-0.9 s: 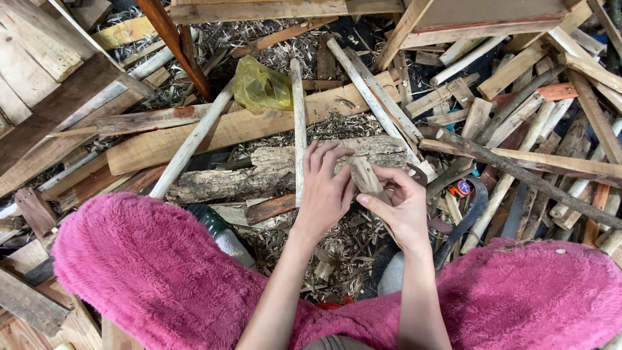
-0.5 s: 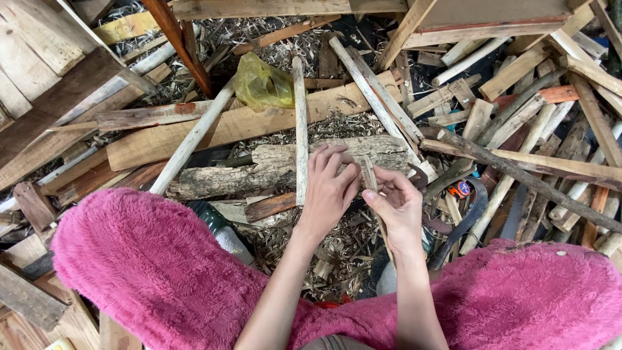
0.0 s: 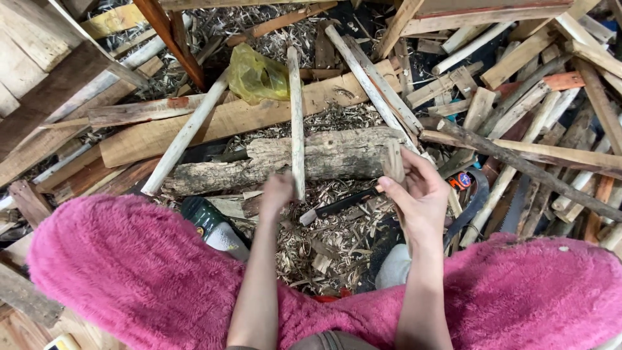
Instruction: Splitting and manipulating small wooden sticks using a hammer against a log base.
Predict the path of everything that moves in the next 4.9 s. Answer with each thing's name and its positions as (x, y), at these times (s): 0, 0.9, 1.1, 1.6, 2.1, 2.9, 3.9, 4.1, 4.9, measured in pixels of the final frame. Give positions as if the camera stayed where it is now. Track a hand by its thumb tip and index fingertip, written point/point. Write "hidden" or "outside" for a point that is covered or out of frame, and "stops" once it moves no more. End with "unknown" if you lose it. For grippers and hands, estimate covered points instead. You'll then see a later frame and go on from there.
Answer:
peeled white wooden stick: (296, 124) (391, 108) (430, 112) (456, 120) (442, 126) (429, 129) (321, 88) (316, 106) (310, 96)
short flat wooden slat: (397, 185) (415, 202) (418, 200) (427, 196) (428, 192) (418, 192) (389, 131) (368, 139) (374, 138)
left hand: (294, 174)/(294, 190) (381, 220)/(376, 211) (392, 225)/(382, 215) (382, 208)/(413, 226) (381, 212)/(402, 211) (366, 197)/(413, 223) (340, 178)/(336, 180) (334, 181)/(332, 181) (336, 175)/(336, 184)
right hand: (373, 181)/(396, 149) (403, 164)/(404, 154) (409, 171)/(412, 160) (426, 181)/(431, 164) (415, 183)/(427, 159) (408, 165)/(421, 155) (363, 134)/(361, 100) (339, 140)/(339, 125) (348, 135)/(341, 126)

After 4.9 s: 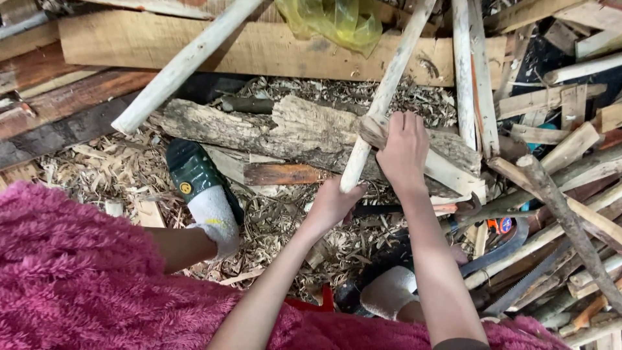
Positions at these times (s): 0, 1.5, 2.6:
peeled white wooden stick: (385, 92) (372, 108) (370, 105)
left hand: (361, 190)/(355, 199) (370, 138)/(362, 169) (385, 152)/(364, 158)
right hand: (393, 139)/(392, 125) (377, 150)/(383, 121) (390, 140)/(385, 117)

